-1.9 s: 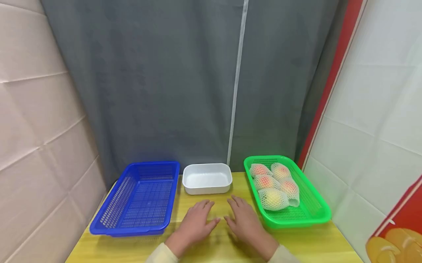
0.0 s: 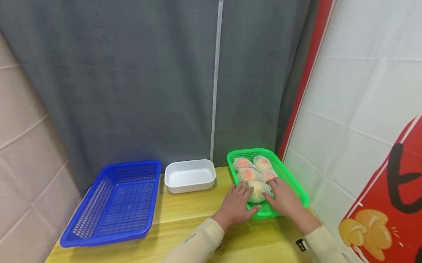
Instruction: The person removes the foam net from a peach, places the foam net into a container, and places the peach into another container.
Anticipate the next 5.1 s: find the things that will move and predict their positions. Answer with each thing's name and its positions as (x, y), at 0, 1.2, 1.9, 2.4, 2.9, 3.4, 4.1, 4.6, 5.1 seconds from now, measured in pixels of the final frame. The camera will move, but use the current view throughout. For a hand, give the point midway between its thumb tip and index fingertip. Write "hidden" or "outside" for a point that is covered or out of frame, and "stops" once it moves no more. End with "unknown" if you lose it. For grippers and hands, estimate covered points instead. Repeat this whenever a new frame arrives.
yellow peach: (258, 191) (252, 193) (254, 193) (257, 188) (255, 182) (244, 184) (223, 196) (209, 206) (203, 208)
white foam net: (258, 191) (252, 192) (254, 193) (256, 188) (253, 183) (243, 184) (221, 196) (207, 206) (201, 208)
left hand: (257, 198) (258, 198) (258, 199) (244, 195) (225, 195) (206, 197) (192, 198) (188, 198) (188, 198)
right hand: (266, 190) (250, 195) (252, 194) (256, 189) (256, 184) (243, 187) (222, 199) (207, 208) (202, 210)

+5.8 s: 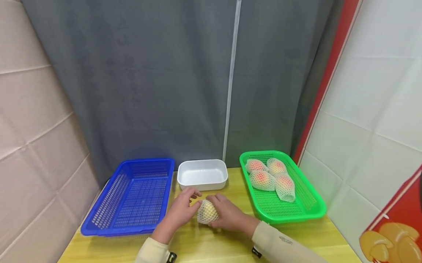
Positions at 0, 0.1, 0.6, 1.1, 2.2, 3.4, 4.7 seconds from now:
yellow peach: (209, 211) (209, 211) (209, 210) (210, 207) (209, 206) (214, 196) (213, 196)
white foam net: (207, 211) (207, 211) (208, 210) (210, 207) (209, 206) (213, 196) (213, 197)
right hand: (207, 213) (206, 213) (207, 212) (211, 204) (212, 201) (215, 195) (212, 197)

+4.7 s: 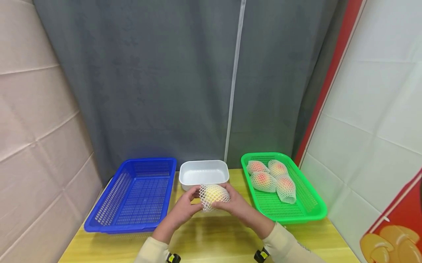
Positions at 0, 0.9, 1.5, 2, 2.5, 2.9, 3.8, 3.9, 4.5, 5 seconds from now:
yellow peach: (214, 196) (212, 198) (211, 198) (209, 198) (208, 197) (206, 198) (201, 196) (201, 196) (198, 196) (196, 197)
white foam net: (214, 197) (212, 199) (212, 199) (212, 198) (213, 196) (215, 198) (216, 195) (217, 194) (210, 174) (209, 167)
left hand: (205, 199) (207, 199) (207, 199) (206, 198) (204, 197) (204, 196) (203, 193) (201, 192) (198, 192) (196, 193)
right hand: (213, 196) (210, 199) (210, 199) (212, 200) (214, 198) (216, 199) (214, 201) (215, 199) (218, 176) (215, 167)

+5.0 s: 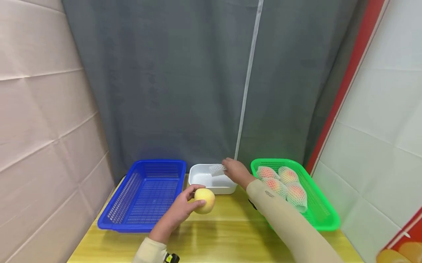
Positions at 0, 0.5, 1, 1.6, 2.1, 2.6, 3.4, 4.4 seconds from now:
white foam net: (218, 170) (218, 168) (217, 177) stops
right hand: (224, 170) (223, 169) (222, 177) (219, 182) (220, 182) (223, 179) (232, 201) (231, 206)

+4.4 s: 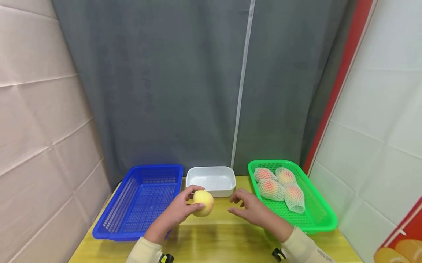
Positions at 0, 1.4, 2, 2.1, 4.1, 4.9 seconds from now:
yellow peach: (202, 202) (155, 179) (149, 175) (148, 175) (146, 184) (145, 184)
left hand: (204, 199) (158, 177) (150, 174) (150, 174) (145, 182) (145, 176)
right hand: (230, 208) (228, 214) (228, 216) (228, 217) (229, 225) (230, 228)

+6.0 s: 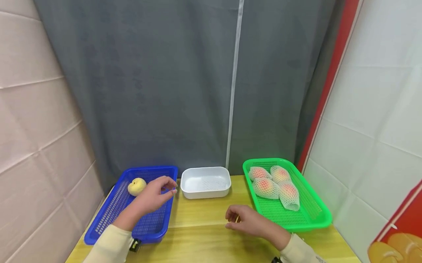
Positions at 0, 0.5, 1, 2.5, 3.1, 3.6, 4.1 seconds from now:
left hand: (175, 191) (201, 211) (210, 227) (258, 217) (273, 220) (279, 222) (278, 224)
right hand: (226, 226) (226, 225) (226, 226) (263, 202) (271, 193) (279, 183) (286, 179)

